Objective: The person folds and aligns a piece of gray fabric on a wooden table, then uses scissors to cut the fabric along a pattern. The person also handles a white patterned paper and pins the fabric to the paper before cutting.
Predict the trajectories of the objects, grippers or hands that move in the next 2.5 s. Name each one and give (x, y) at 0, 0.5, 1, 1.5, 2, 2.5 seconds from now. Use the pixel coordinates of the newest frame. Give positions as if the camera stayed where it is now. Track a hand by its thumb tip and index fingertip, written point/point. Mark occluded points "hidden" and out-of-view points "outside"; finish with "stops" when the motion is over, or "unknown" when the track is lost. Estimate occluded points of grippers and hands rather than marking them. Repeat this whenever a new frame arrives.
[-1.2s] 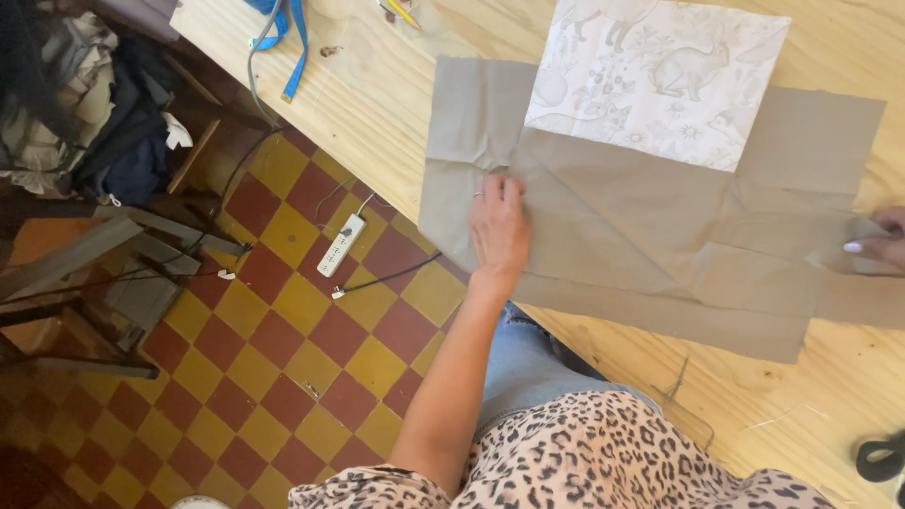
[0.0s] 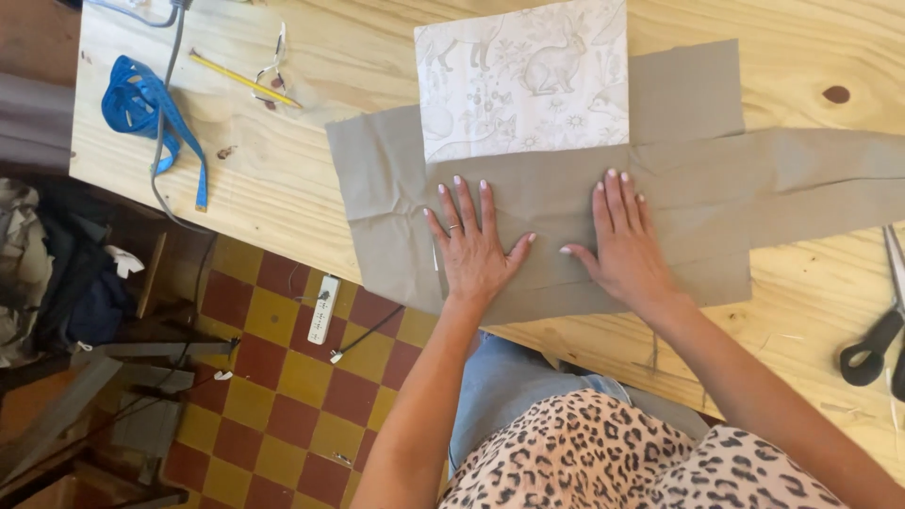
long gray fabric strip: (693, 205) (672, 206) (664, 208) (683, 201) stops
black-handled scissors: (891, 322) (891, 322) (880, 310) (898, 309) (839, 368) (689, 376)
left hand: (534, 237)/(484, 183) (584, 239)/(593, 204) (590, 256)/(635, 181) (605, 290)/(610, 279) (594, 232)/(589, 192) (590, 209)/(577, 160)
right hand: (575, 243)/(604, 183) (855, 356)/(874, 331) (867, 355)/(883, 351) (835, 350)/(898, 332) (790, 403)/(776, 388) (681, 408)/(676, 417)

